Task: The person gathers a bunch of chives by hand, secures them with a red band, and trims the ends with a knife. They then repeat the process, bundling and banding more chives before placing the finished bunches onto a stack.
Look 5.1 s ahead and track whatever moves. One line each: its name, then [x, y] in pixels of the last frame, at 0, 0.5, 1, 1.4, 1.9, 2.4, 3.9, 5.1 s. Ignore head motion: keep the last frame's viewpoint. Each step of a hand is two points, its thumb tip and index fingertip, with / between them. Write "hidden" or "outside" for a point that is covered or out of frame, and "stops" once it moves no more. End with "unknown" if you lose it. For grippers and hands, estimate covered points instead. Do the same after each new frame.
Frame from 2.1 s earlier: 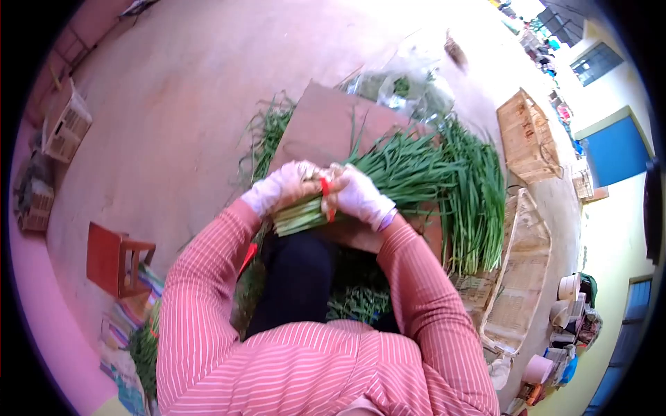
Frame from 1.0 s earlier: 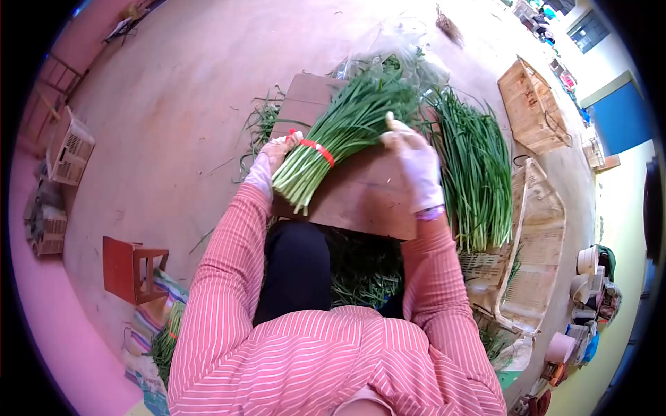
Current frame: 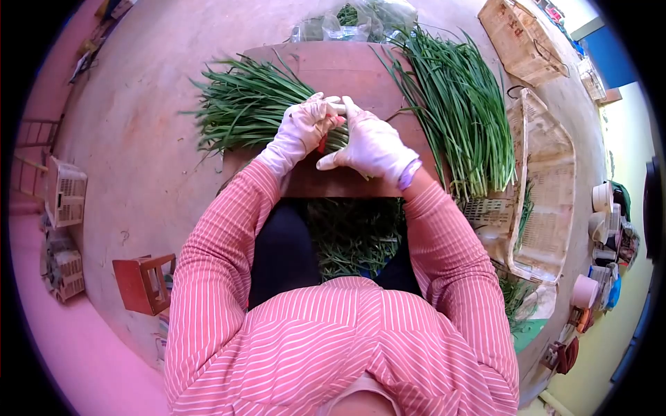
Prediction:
chive bunch with red band: [273, 112] [272, 113] [239, 53] [154, 106] [141, 124] [216, 133] [291, 145] [287, 147]
left hand: [336, 120]/[334, 119] [335, 118]/[335, 115] [168, 53]/[186, 47] [85, 122]/[96, 97] [78, 140]/[85, 107] [264, 55]/[259, 59] [326, 111]/[317, 107] [322, 110]/[316, 114]
right hand: [327, 162]/[353, 97] [331, 160]/[350, 109] [393, 53]/outside [350, 81]/[364, 30] [136, 133]/[146, 79] [242, 145]/[254, 102] [360, 136]/[362, 124] [410, 119]/[405, 120]

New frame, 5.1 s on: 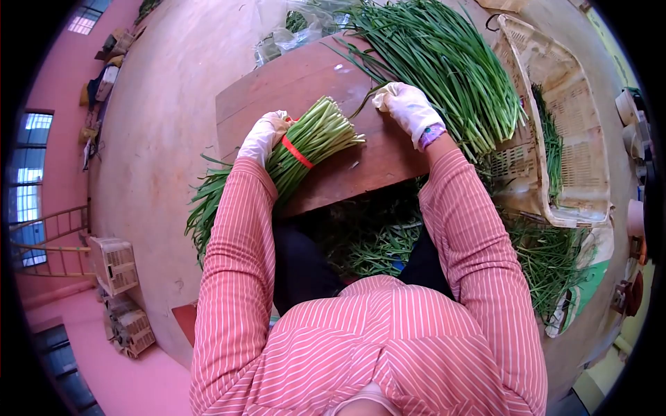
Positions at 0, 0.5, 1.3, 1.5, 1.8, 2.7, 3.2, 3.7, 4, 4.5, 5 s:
chive bunch with red band: [279, 170] [279, 168] [250, 190] [238, 180] [243, 128] [258, 132] [260, 132] [258, 132] stops
left hand: [297, 124]/[294, 129] [296, 123]/[293, 129] [300, 131]/[295, 135] [281, 122]/[291, 124] [309, 126]/[311, 124] [312, 133]/[313, 128] [314, 140]/[314, 136] [308, 135]/[310, 131] [312, 127]/[306, 123] [317, 130]/[304, 116] [319, 142]/[319, 129]
right hand: [379, 99]/[376, 101] [364, 125]/[366, 124] [310, 151]/[312, 106] [308, 166]/[301, 106] [321, 166]/[330, 115] [322, 118]/[318, 118] [321, 116]/[318, 119] [327, 119]/[324, 120] [319, 138]/[326, 136] [300, 122]/[308, 126] [313, 117]/[311, 118]

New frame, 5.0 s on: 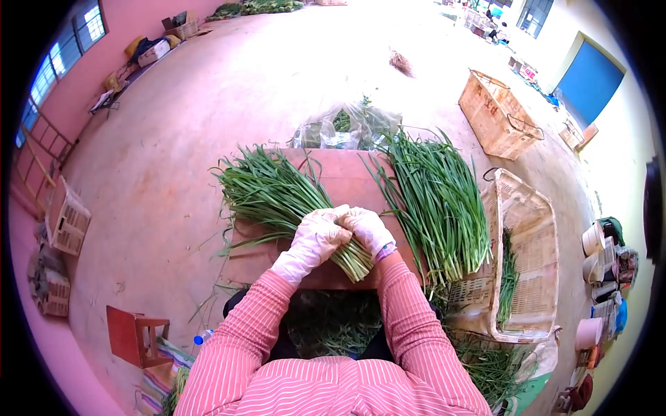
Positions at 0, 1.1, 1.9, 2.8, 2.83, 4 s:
left hand: [342, 238]/[346, 228] [329, 219]/[333, 211] [339, 228]/[320, 229] [324, 231]/[327, 226] [325, 229]/[328, 223] [342, 238]/[327, 239]
right hand: [340, 216]/[338, 216] [342, 220]/[345, 221] [332, 219]/[326, 213] [336, 232]/[340, 238] [333, 233]/[337, 239] [336, 222]/[345, 227]

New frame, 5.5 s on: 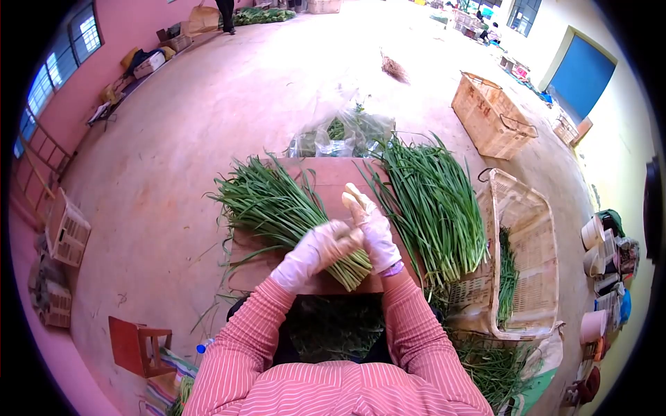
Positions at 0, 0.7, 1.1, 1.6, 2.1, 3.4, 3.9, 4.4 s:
left hand: [360, 236]/[352, 238] [316, 187]/[336, 194] [304, 192]/[322, 178] [336, 244]/[323, 253] [331, 248]/[325, 246] [326, 244]/[326, 240] [330, 244]/[324, 243] [322, 234]/[314, 237]
right hand: [349, 200]/[349, 188] [335, 213]/[341, 221] [285, 263]/[303, 269] [329, 231]/[324, 217] [326, 229]/[325, 198] [331, 236]/[321, 227] [326, 235]/[328, 196] [329, 230]/[330, 233]

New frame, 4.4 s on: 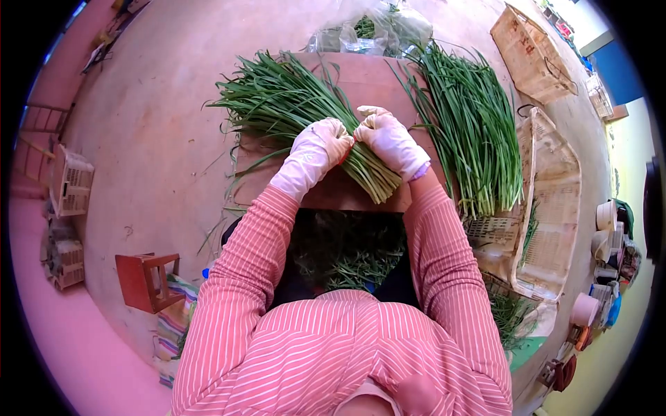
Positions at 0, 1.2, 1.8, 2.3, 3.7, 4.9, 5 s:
chive bunch with red band: [307, 114] [334, 134] stops
left hand: [349, 138]/[339, 141] [340, 140]/[329, 143] [306, 138]/[294, 136] [301, 147]/[293, 143] [300, 169]/[298, 161] [279, 178]/[283, 172] [278, 179]/[282, 173]
right hand: [359, 133]/[359, 137] [468, 305]/[469, 300] [394, 327]/[387, 330] [416, 308]/[413, 307] [421, 302]/[419, 303] [404, 230]/[409, 226] [439, 220]/[442, 223]

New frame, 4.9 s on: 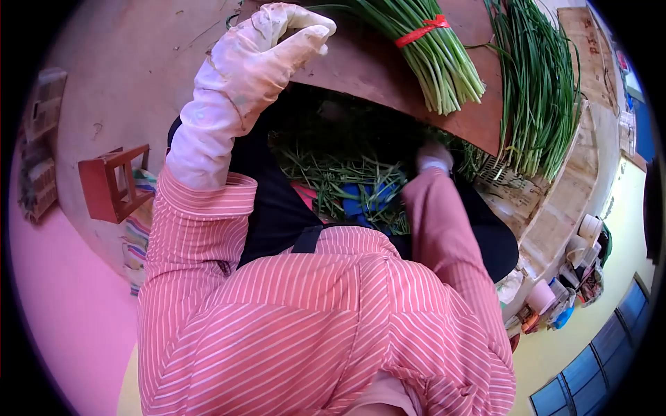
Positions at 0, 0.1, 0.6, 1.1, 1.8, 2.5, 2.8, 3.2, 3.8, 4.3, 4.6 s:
chive bunch with red band: [404, 19] [404, 19] [404, 19] [404, 19] outside [324, 3] [307, 4] [302, 4] [306, 15] stops
large dark-bladed knife: hidden hidden hidden [382, 162] [563, 153] [518, 115] [508, 109] [496, 93] [513, 104] [500, 86] [549, 100]
left hand: [317, 34]/[325, 28] [316, 35]/[322, 29] [333, 41]/[337, 35] [349, 39]/[352, 27] [408, 39]/[472, 4] [432, 72]/[478, 7] [437, 67]/[451, 27] [436, 68]/[448, 27] outside [405, 150]/[395, 133] [406, 148]/[396, 130]
right hand: [424, 148]/[429, 145] [463, 152]/[463, 156] [388, 137]/[389, 139] [389, 185]/[408, 183] [545, 194]/[528, 176] [513, 154]/[495, 137] [504, 150]/[487, 133] [492, 140]/[478, 120] [506, 132]/[484, 129] [500, 112]/[484, 111] [531, 123]/[514, 124]

